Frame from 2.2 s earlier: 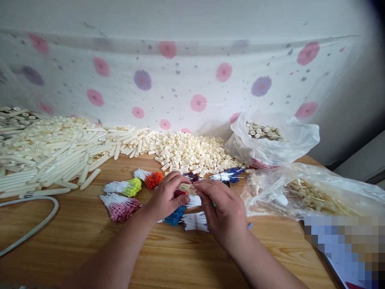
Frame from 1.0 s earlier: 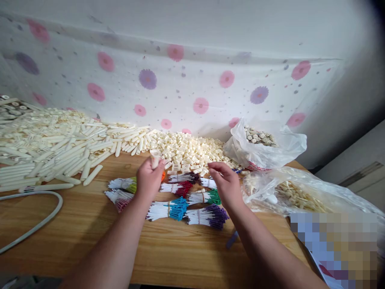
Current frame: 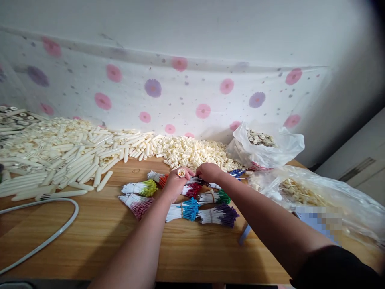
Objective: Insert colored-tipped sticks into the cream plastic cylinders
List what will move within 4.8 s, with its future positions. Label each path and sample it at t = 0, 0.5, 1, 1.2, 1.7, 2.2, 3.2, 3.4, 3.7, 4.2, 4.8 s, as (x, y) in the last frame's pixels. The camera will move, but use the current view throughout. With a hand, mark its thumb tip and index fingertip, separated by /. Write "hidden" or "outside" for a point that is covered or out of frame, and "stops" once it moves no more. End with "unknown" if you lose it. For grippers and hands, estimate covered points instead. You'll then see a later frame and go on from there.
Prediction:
cream plastic cylinder: (182, 173) (193, 179) (185, 174) (204, 185) (198, 181) (197, 188) (199, 190) (201, 191) (203, 193) (209, 187) (209, 184)
brown-tipped stick: hidden hidden (203, 177) (205, 178) (210, 183) (218, 185) (235, 191) (232, 188) (226, 186) (220, 187) hidden
left hand: (189, 178)/(189, 181) (191, 184)/(191, 187) (192, 178)/(193, 180) (205, 189)/(201, 192) (208, 186)/(206, 192) (208, 185)/(207, 188) (209, 186)/(208, 190) (210, 186)/(208, 192) (210, 188)/(210, 193) (213, 190)/(212, 182) (211, 187)/(205, 185)
right hand: (198, 177)/(198, 173) (195, 178)/(195, 174) (215, 171)/(213, 175) (215, 181)/(210, 185) (216, 183)/(212, 178) (230, 179)/(229, 180) (253, 200)/(252, 199) (248, 201)/(246, 198) (229, 199)/(226, 195) (223, 188)/(222, 189) (221, 186)/(217, 186)

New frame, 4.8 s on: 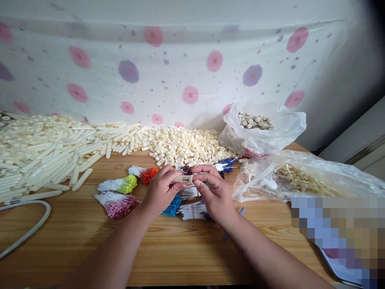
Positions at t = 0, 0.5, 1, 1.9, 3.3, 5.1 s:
cream plastic cylinder: (184, 179) (157, 166) (161, 169) (171, 176) (180, 187) (166, 162)
left hand: (187, 182)/(183, 180) (171, 169)/(163, 173) (172, 174)/(166, 178) (187, 183)/(185, 189) (187, 184)/(187, 183) (164, 167)/(173, 165)
right hand: (195, 181)/(191, 182) (182, 179)/(181, 183) (175, 181)/(177, 181) (194, 179)/(192, 173) (197, 195)/(189, 191) outside

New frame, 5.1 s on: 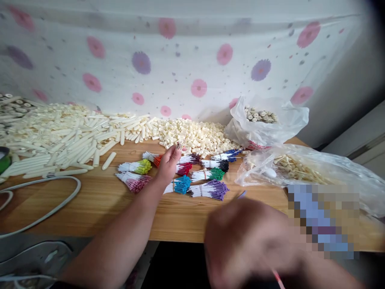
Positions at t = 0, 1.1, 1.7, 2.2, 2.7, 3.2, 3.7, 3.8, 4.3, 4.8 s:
cream plastic cylinder: (179, 147) (173, 154) (161, 148) (172, 154) (191, 167) (184, 159) (187, 163) (189, 165) (185, 167) (187, 167)
light-blue-tipped stick: hidden hidden hidden hidden hidden (196, 159) (196, 166) (197, 165) (219, 163) (208, 164)
left hand: (178, 150)/(184, 151) (183, 155)/(178, 161) (173, 149)/(171, 153) (181, 155)/(178, 159) (194, 173)/(188, 176) (194, 163)/(190, 170) (199, 167)/(194, 174) (200, 169)/(197, 172) (198, 165)/(200, 167) (197, 166)/(195, 170)
right hand: (208, 244)/(195, 250) (188, 176)/(189, 179) (175, 180)/(175, 181) (191, 170)/(191, 173) (199, 167)/(197, 170) (204, 161)/(198, 150) (201, 161)/(199, 162) (202, 161)/(202, 163) (230, 171)/(228, 171) (211, 171)/(211, 169)

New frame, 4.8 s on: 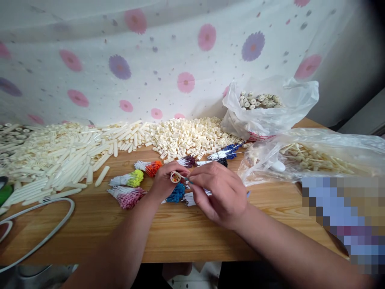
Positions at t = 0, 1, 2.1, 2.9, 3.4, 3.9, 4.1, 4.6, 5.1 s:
cream plastic cylinder: (175, 177) (184, 170) (190, 173) (189, 199) (176, 170) (174, 170) (171, 171) (179, 175) (184, 182)
light-blue-tipped stick: (186, 179) (190, 171) hidden hidden hidden hidden hidden hidden hidden
purple-tipped stick: hidden hidden hidden hidden (191, 171) (192, 172) (192, 174) (222, 181) (192, 182)
left hand: (187, 173)/(186, 178) (185, 178)/(192, 166) (192, 179)/(186, 179) (195, 221)/(191, 215) (190, 176)/(186, 184) (192, 176)/(191, 183) (192, 179)/(193, 183) (189, 170)/(188, 174) (194, 175)/(193, 179)
right hand: (192, 186)/(188, 185) (195, 172)/(193, 175) (214, 179)/(213, 184) (231, 174)/(231, 178) (196, 171)/(193, 164) (197, 169)/(194, 163) (195, 173)/(192, 168) (236, 185)/(230, 183) (201, 191)/(195, 190)

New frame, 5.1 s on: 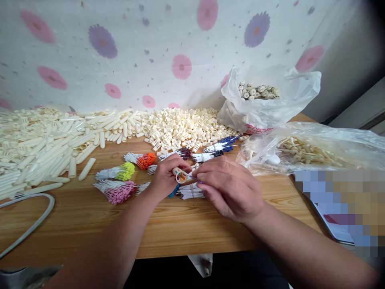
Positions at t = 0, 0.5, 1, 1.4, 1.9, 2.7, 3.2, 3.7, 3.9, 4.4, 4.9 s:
cream plastic cylinder: (180, 175) (179, 167) (184, 165) (183, 164) (185, 161) (184, 161) (183, 160) (173, 164) (171, 166) (171, 167) (175, 165)
purple-tipped stick: (191, 176) (186, 165) hidden hidden hidden hidden hidden hidden hidden hidden hidden
left hand: (191, 168)/(189, 173) (186, 166)/(184, 165) (186, 171)/(186, 163) (187, 169)/(183, 161) (188, 165)/(183, 164) (189, 164)/(182, 164) (187, 165)/(180, 165) (184, 170)/(177, 175) (186, 171)/(178, 178) (184, 167)/(176, 174) (185, 165)/(182, 169)
right hand: (201, 186)/(195, 185) (196, 174)/(188, 172) (197, 166)/(194, 170) (196, 164)/(192, 168) (197, 159)/(194, 164) (197, 158)/(197, 164) (195, 160)/(192, 164) (242, 190)/(232, 192) (245, 202)/(234, 203) (197, 182)/(208, 185) (185, 174)/(194, 181)

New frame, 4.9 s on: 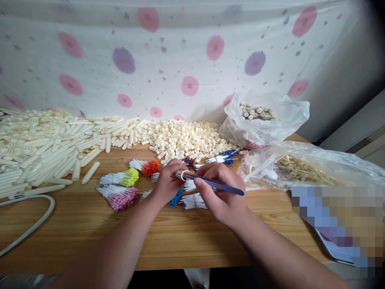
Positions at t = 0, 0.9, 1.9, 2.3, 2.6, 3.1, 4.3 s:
cream plastic cylinder: (182, 174) (185, 179) (186, 177) (186, 178) (187, 180) (188, 181) (185, 177)
blue-purple tweezers: (215, 185) (225, 190) (224, 193) (225, 195) (226, 195) (224, 195) (252, 185)
left hand: (192, 174)/(188, 178) (199, 185)/(188, 189) (196, 180)/(186, 186) (197, 181)/(186, 188) (199, 183)/(186, 189) (199, 185)/(185, 189) (197, 182)/(189, 186)
right hand: (197, 181)/(205, 189) (203, 185)/(209, 195) (204, 188)/(208, 195) (204, 188)/(208, 196) (205, 187)/(209, 197) (204, 189)/(209, 198) (227, 190)/(232, 192)

